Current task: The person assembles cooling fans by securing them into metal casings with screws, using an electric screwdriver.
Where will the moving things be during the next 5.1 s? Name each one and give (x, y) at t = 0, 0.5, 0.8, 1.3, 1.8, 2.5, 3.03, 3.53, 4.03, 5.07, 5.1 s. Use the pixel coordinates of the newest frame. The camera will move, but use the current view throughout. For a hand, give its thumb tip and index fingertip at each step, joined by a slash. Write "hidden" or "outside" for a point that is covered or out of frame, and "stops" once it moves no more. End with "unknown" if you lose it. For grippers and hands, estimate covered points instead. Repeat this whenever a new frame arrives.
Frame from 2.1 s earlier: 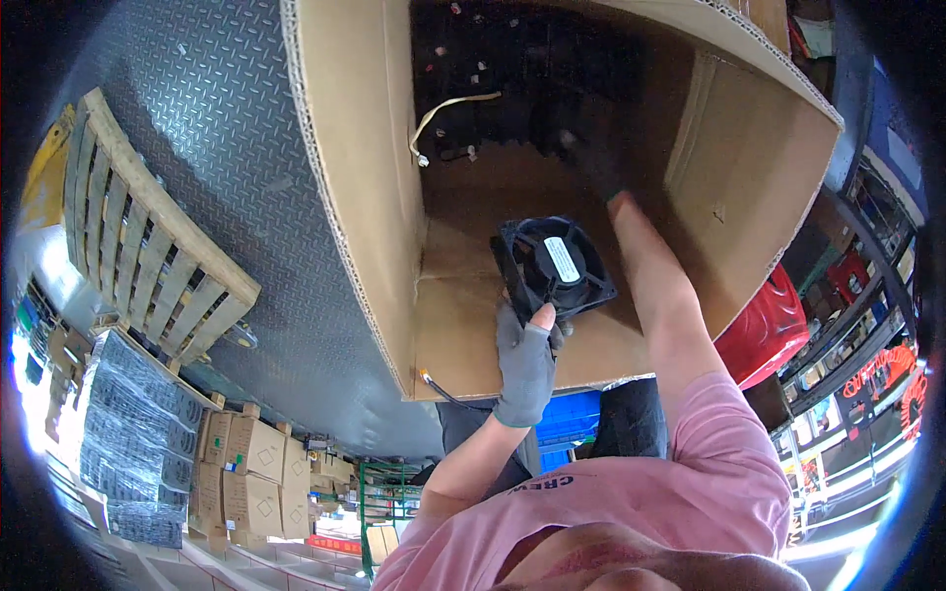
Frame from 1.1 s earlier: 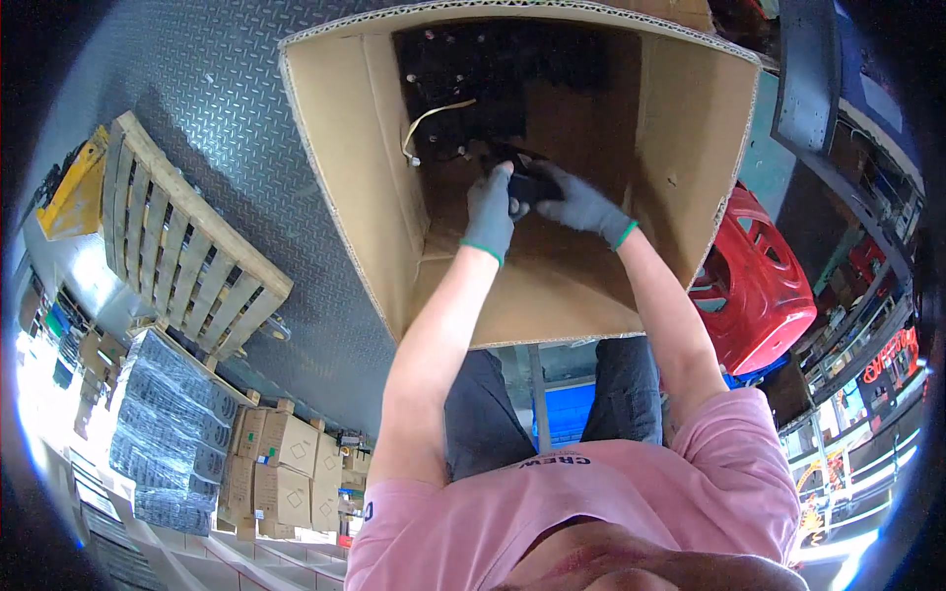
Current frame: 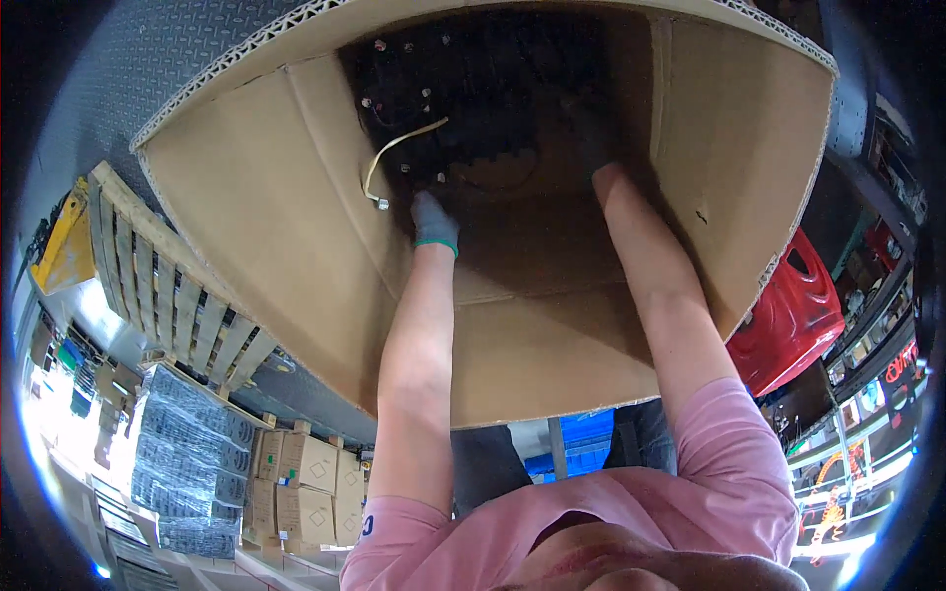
red plastic stool: (786, 318) (786, 318) (786, 318) (786, 318) (786, 318) (809, 346) (822, 365) (840, 381) (840, 351) hidden hidden
left hand: (438, 191)/(444, 177) (446, 161)/(455, 154) (432, 154)/(436, 140) (442, 151)/(452, 138) (512, 210)/(516, 217) (805, 251)/(812, 244) unknown
right hand: (563, 95)/(566, 86) (559, 77)/(565, 70) (532, 106)/(515, 107) (528, 104)/(518, 109) (567, 161)/(562, 161) (796, 358)/(796, 338) (826, 364)/(825, 345) (842, 379)/(840, 362) (829, 361)/(826, 350) (863, 394)/(862, 386) (866, 393)/(865, 386)

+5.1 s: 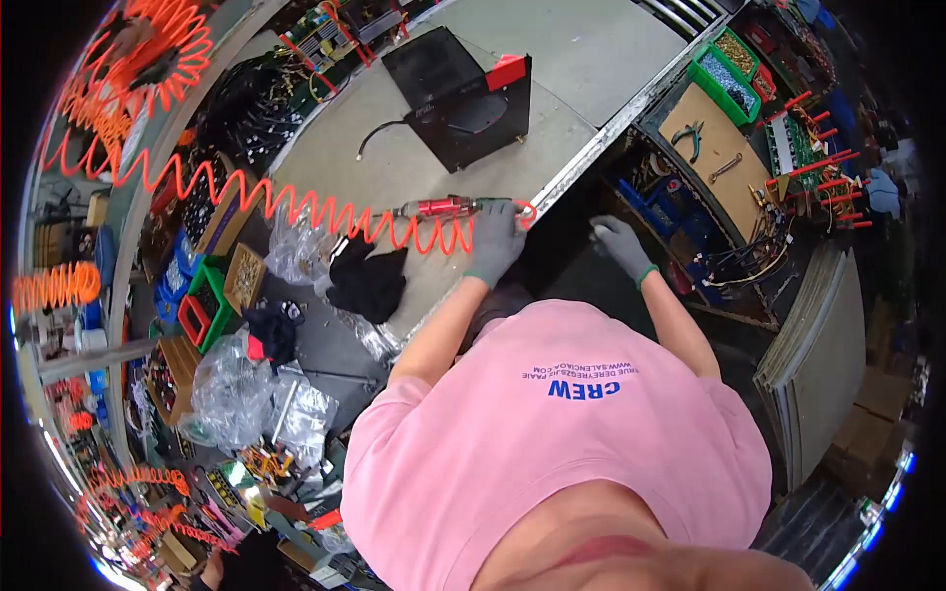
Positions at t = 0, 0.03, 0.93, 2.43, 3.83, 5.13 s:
red powered screwdriver: (446, 207) (445, 208) (409, 222) (386, 227) stops
black metal casing with red corner: (461, 100) (461, 100) (460, 96) (550, 126) (578, 123) (553, 131)
bent metal wrench: (724, 167) (724, 167) (724, 167) (724, 167) (608, 181) hidden
left hand: (516, 228)/(515, 215) (517, 216)/(515, 201) (480, 227)/(465, 221) (557, 213)/(551, 197) (595, 152)/(593, 151) (596, 156)/(591, 153)
right hand: (599, 232)/(592, 228) (590, 217)/(583, 213) (486, 139)/(482, 139) (705, 189)/(711, 196) (597, 197)/(587, 201) (572, 225)/(572, 225)

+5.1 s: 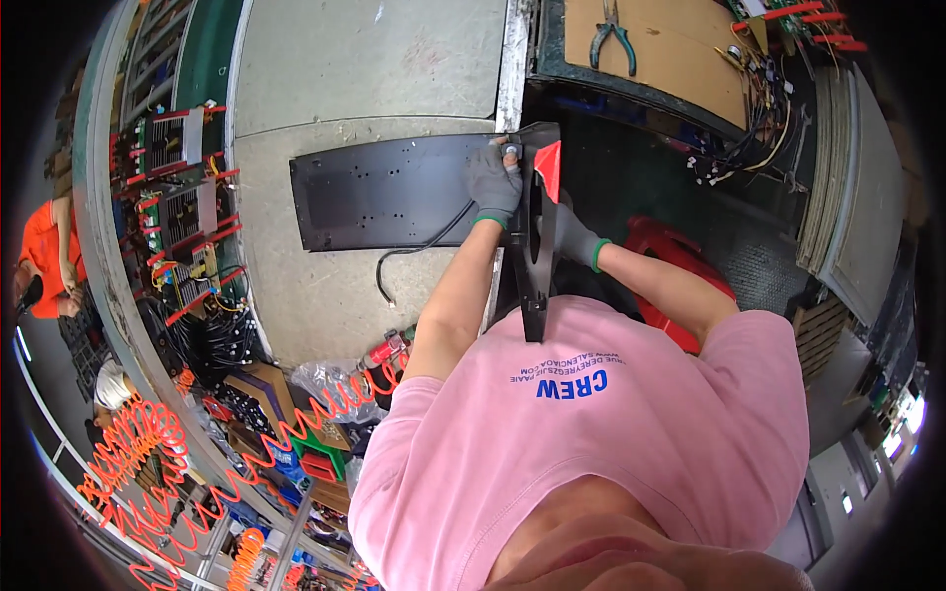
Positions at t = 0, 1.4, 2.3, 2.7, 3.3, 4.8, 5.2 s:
black metal casing with red corner: (443, 195) (416, 192) (402, 187) stops
left hand: (511, 150)/(502, 142) (492, 161)/(480, 151) (478, 156)/(475, 152) (474, 156)/(471, 151) (477, 157)/(472, 154) (485, 171)/(472, 160) (490, 165)/(479, 158)
right hand: (536, 225)/(536, 219) (558, 141)/(552, 139) (507, 143)/(507, 142) (508, 140)/(508, 143) (508, 143)/(510, 143) (512, 148)/(513, 142) (522, 146)/(521, 141)

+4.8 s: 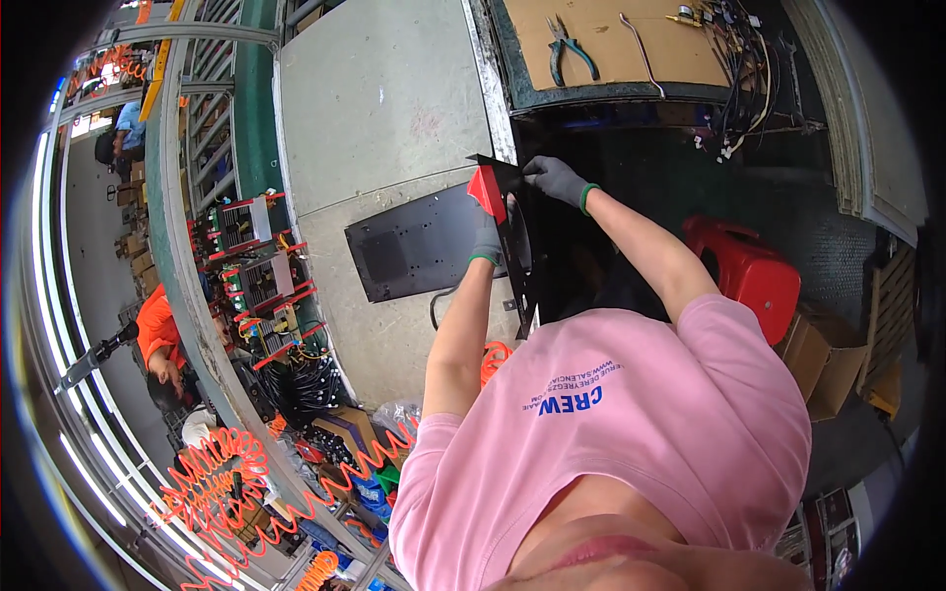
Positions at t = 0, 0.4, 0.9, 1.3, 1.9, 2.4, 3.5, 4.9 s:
black metal casing with red corner: (451, 239) (451, 237) (448, 243) (448, 244) (456, 239) (476, 242) (433, 239) (433, 239)
black solenoid valve with brass fitting and cable: hidden hidden hidden (496, 194) (504, 181) (462, 195) (398, 346) (394, 361)
left hand: (514, 208)/(502, 200) (519, 201)/(509, 197) (507, 197)/(501, 198) (496, 206)/(500, 204) (508, 198)/(502, 181) (470, 201)/(459, 193) (396, 355)/(394, 318) (404, 383)/(382, 370)
right hand: (525, 181)/(526, 175) (531, 176)/(530, 172) (538, 185)/(541, 180) (497, 246)/(491, 234) (497, 237)/(489, 226) (499, 237)/(493, 226) (428, 345)/(410, 337) (405, 345)/(405, 329)

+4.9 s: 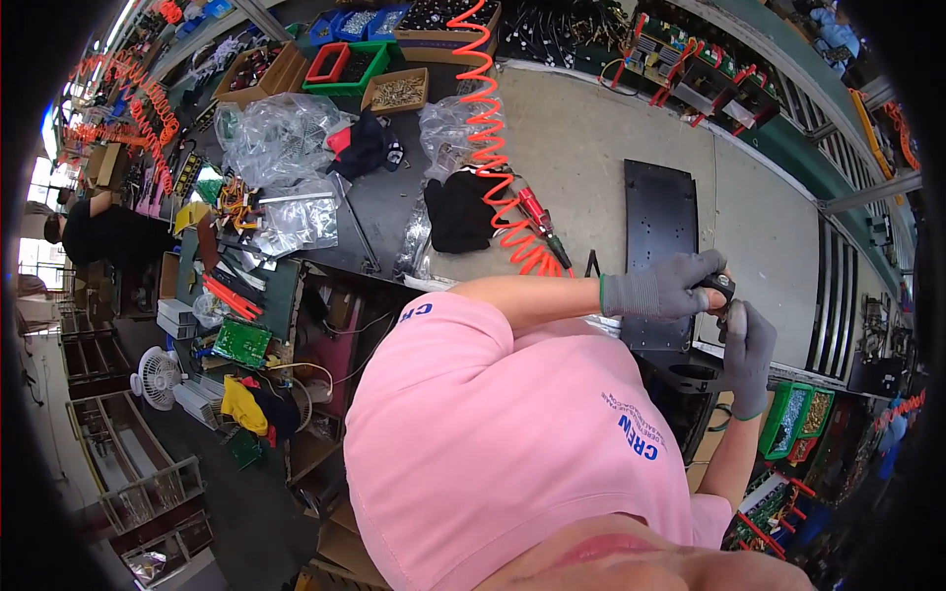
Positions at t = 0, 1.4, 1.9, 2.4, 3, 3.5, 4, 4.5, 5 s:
black metal casing with red corner: (662, 259) (662, 259) (662, 259) (662, 259) (662, 259) (653, 279) (656, 275) (586, 192) (552, 174)
black solenoid valve with brass fitting and cable: (717, 290) (729, 331) (725, 451) (701, 492) (668, 515) (666, 517) hidden hidden hidden
left hand: (712, 300)/(720, 278) (735, 335)/(732, 307) (727, 457)/(727, 437) (696, 502)/(711, 489) (658, 508)/(682, 509) (612, 364)/(605, 346) (619, 350)/(616, 342) (561, 241)/(559, 238) (512, 235)/(495, 224)
right hand: (730, 316)/(728, 311) (730, 356)/(732, 356) (714, 474)/(722, 460) (700, 505)/(698, 494) (677, 519)/(676, 509) (670, 511)/(676, 531) (690, 373)/(718, 364) (655, 280)/(678, 259) (723, 294)/(735, 290)

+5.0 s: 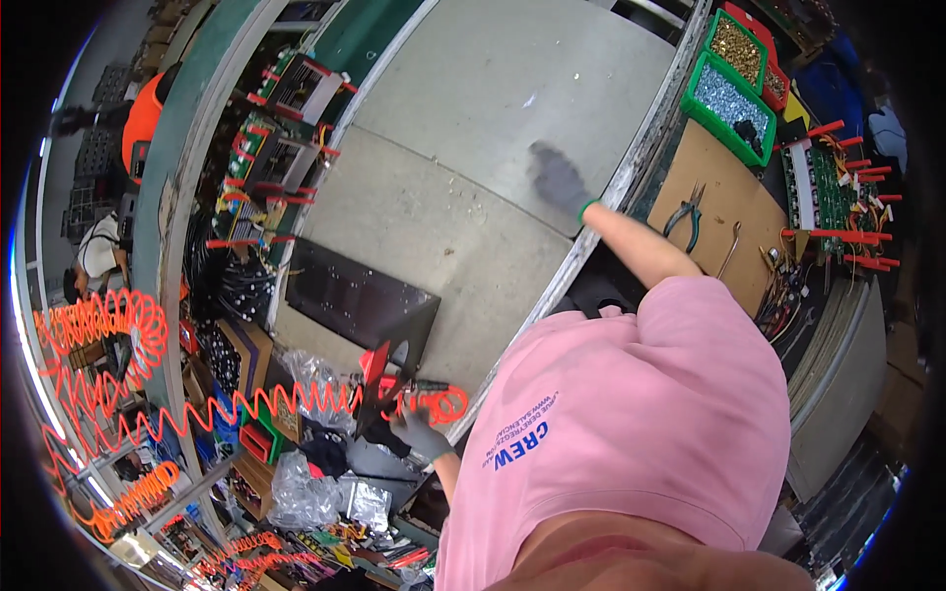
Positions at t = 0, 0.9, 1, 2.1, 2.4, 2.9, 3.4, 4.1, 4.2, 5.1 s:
left hand: (406, 406)/(396, 408) (498, 184)/(494, 169) (499, 184)/(494, 168) (422, 217)/(410, 204) (482, 215)/(472, 200) (429, 244)/(420, 231) (449, 192)/(432, 179) (418, 225)/(402, 216) (416, 235)/(397, 228) (465, 183)/(457, 171)
right hand: (531, 173)/(532, 149) (544, 69)/(546, 49) (541, 70)/(542, 50) (513, 143)/(503, 118) (512, 102)/(517, 75) (450, 216)/(440, 191) (459, 3)/outside (424, 189)/(405, 173) (436, 191)/(418, 171) (507, 146)/(496, 132)

